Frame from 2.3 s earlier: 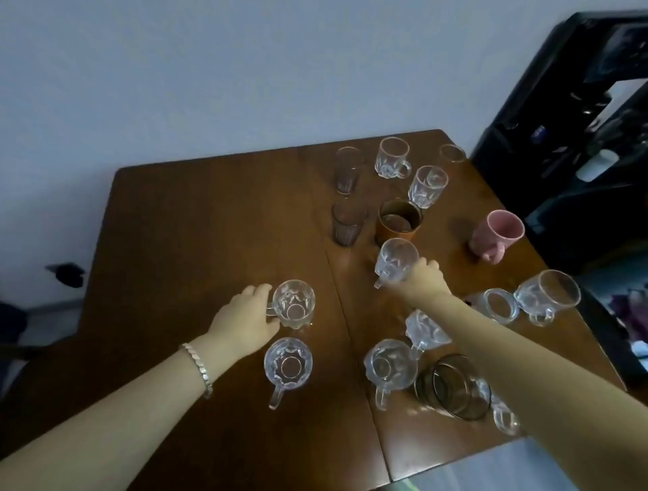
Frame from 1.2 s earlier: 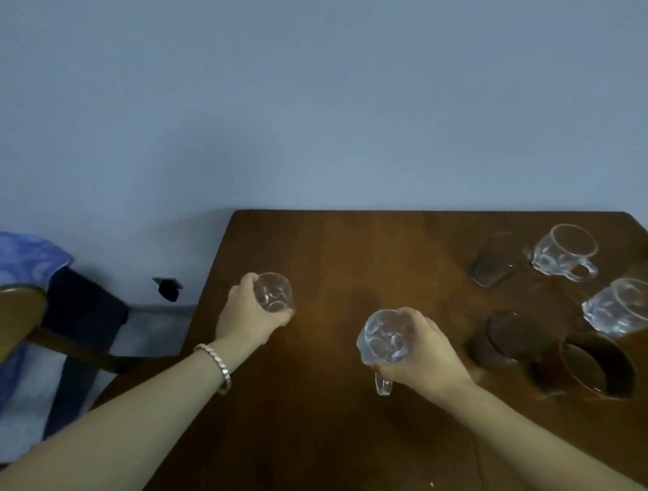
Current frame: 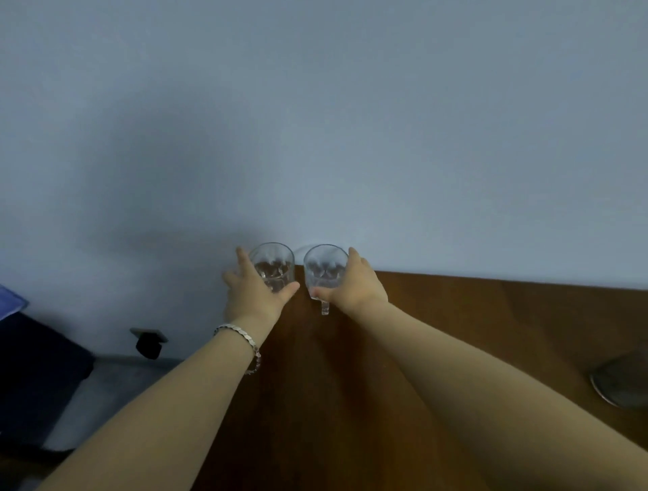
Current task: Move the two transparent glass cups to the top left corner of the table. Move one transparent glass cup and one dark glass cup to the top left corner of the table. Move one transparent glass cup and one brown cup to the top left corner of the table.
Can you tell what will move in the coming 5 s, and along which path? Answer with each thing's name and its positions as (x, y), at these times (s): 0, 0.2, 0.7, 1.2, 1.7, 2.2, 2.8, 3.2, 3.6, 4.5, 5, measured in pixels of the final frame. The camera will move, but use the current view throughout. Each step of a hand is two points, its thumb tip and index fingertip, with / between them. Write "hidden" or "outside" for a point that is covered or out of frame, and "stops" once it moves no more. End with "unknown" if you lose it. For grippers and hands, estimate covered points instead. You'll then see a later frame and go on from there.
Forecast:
clear faceted glass mug: outside outside outside outside outside outside (388, 285) (379, 271) (382, 269) (375, 277) (375, 277)
dark ribbed glass tumbler: outside outside outside outside outside outside (477, 345) (429, 276) (425, 267) (430, 278) (430, 278)
left hand: (297, 284)/(238, 247) (286, 305)/(259, 273) outside outside outside outside (404, 311)/(386, 258) (395, 287)/(371, 246) (397, 286)/(374, 235) outside unknown
right hand: (310, 289)/(348, 248) (331, 307)/(348, 279) outside outside outside outside (466, 365)/(479, 296) (421, 291)/(436, 249) (412, 288)/(448, 230) outside unknown

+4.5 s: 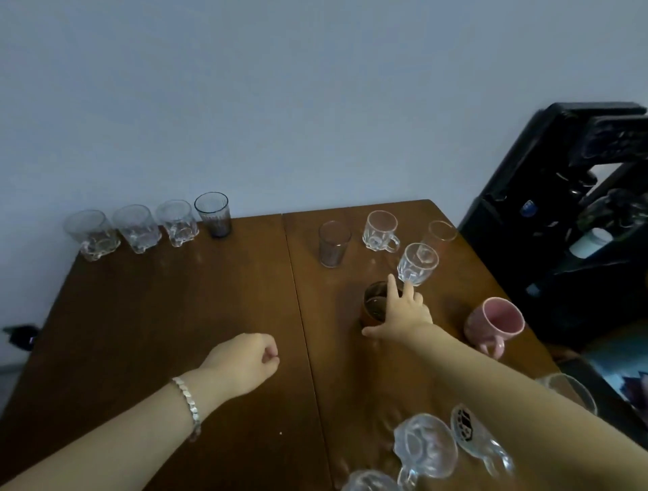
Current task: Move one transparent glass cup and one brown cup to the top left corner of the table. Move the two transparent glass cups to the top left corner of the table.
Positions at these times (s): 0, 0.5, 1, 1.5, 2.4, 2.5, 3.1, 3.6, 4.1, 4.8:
clear faceted glass mug: (425, 447) (425, 447) (408, 421) (116, 348) (84, 273) (85, 271) (75, 278) stops
brown cup with orange band: (380, 305) (448, 326) (497, 370) (264, 344) (126, 262) stops
clear faceted glass mug: (371, 482) (371, 482) (371, 482) (371, 482) (371, 482) (371, 482) (371, 482) (371, 482) outside (200, 361)
glass jar mug with black logo: (478, 435) (478, 435) (478, 435) (478, 435) (478, 435) (478, 435) (478, 435) (478, 435) (487, 427) (306, 368)
left hand: (278, 355)/(280, 351) (412, 432)/(395, 384) (443, 448)/(402, 379) (137, 362)/(99, 312) (95, 282)/(73, 251) (95, 281)/(74, 250) (114, 308)/(119, 312) (350, 429)/(350, 421) outside/(383, 446) (219, 392)/(194, 334)
right hand: (362, 329)/(392, 274) (440, 353)/(460, 284) (488, 406)/(509, 318) (235, 385)/(263, 292) (97, 281)/(128, 232) (95, 276)/(123, 230) (207, 372)/(225, 360) (490, 450)/(500, 409) (482, 447)/(504, 405) (285, 393)/(310, 334)

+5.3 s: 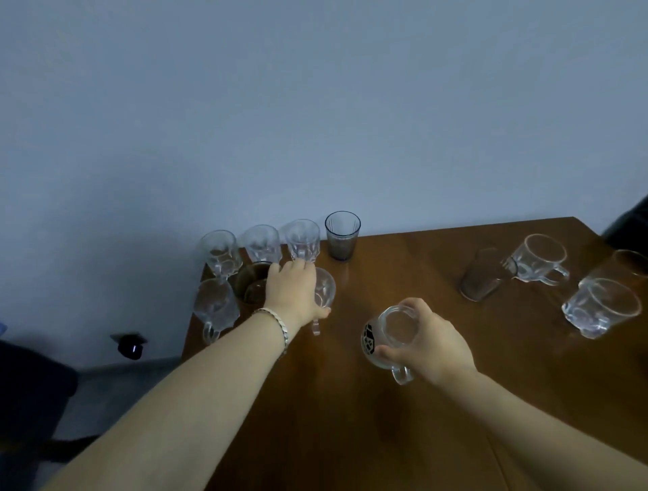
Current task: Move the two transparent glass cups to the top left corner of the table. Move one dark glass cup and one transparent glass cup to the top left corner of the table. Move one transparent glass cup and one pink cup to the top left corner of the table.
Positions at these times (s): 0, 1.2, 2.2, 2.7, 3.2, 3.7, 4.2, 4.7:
clear faceted glass mug: (320, 290) (307, 287) stops
glass jar mug with black logo: (390, 335) (351, 279) stops
dark ribbed glass tumbler: (485, 274) (485, 274) (490, 266) (481, 322) (248, 388) (218, 365) (214, 371) (209, 377)
clear faceted glass mug: (599, 307) (599, 307) (602, 324) (597, 340) (400, 393) (282, 364) (261, 362) (261, 362)
left hand: (333, 303)/(311, 265) (418, 305)/(412, 289) (523, 281)/(477, 238) (526, 337)/(472, 293) (275, 414)/(231, 362) (227, 391)/(209, 335) (222, 398)/(205, 332) (496, 432)/(481, 411)
right hand: (374, 348)/(394, 306) (498, 370)/(498, 361) (612, 335)/(605, 286) (608, 360)/(592, 295) (391, 427)/(390, 342) (265, 383)/(287, 322) (269, 410)/(299, 345) (591, 463)/(583, 440)

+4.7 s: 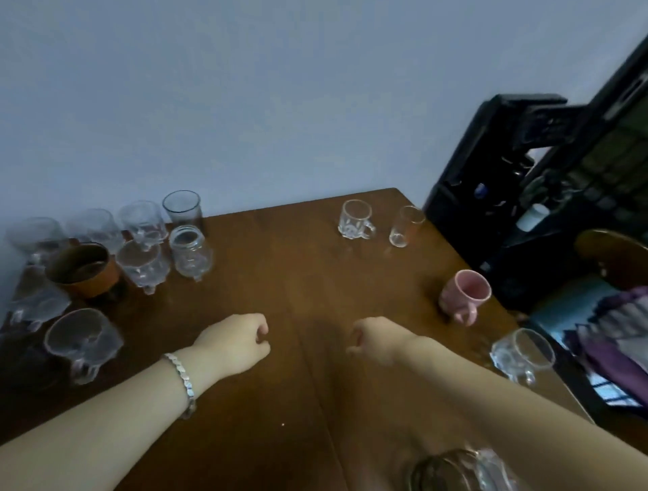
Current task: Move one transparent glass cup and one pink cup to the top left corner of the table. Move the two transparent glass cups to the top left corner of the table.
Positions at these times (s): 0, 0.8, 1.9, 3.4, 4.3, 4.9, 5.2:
clear tumbler with red print: (406, 226) (406, 226) (292, 301) hidden hidden hidden hidden
pink ceramic mug: (465, 295) (459, 279) (380, 275) (194, 298) stops
clear faceted glass mug: (355, 220) (355, 220) (355, 220) (355, 220) (354, 216) (368, 252) (380, 301)
left hand: (270, 339)/(269, 329) (410, 262)/(394, 245) (316, 306)/(290, 271) (159, 309)/(142, 266) (379, 226)/(341, 205) (393, 256)/(366, 229) (410, 315)/(385, 269)
right hand: (346, 348)/(352, 337) (458, 287)/(460, 251) (381, 292)/(373, 242) (220, 319)/(236, 295) (441, 257)/(440, 257) (449, 271)/(446, 272) (496, 308)/(498, 312)

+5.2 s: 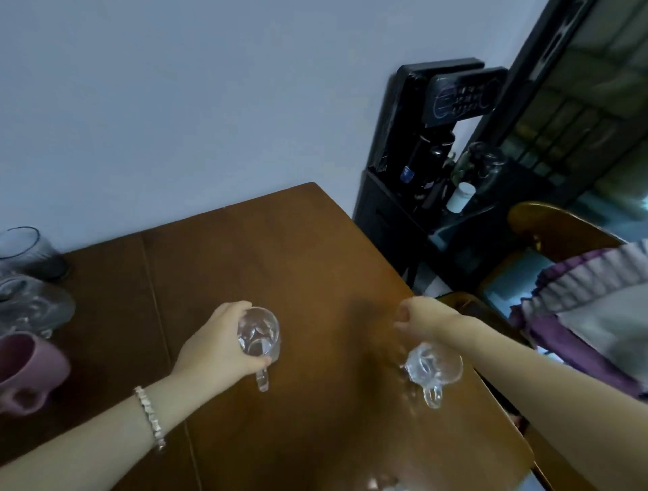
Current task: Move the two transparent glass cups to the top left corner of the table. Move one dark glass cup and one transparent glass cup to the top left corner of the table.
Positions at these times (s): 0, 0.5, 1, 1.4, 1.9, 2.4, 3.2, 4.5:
clear faceted glass mug: (258, 336) (215, 445) outside outside outside outside hidden outside
clear faceted glass mug: (433, 368) (426, 360) (303, 373) outside outside outside stops
left hand: (277, 357)/(254, 300) (239, 485)/(215, 389) outside/(92, 449) outside outside outside outside outside
right hand: (395, 322)/(401, 324) (424, 398)/(443, 336) (284, 406)/(296, 344) outside outside outside outside/(393, 462) outside/(37, 466)

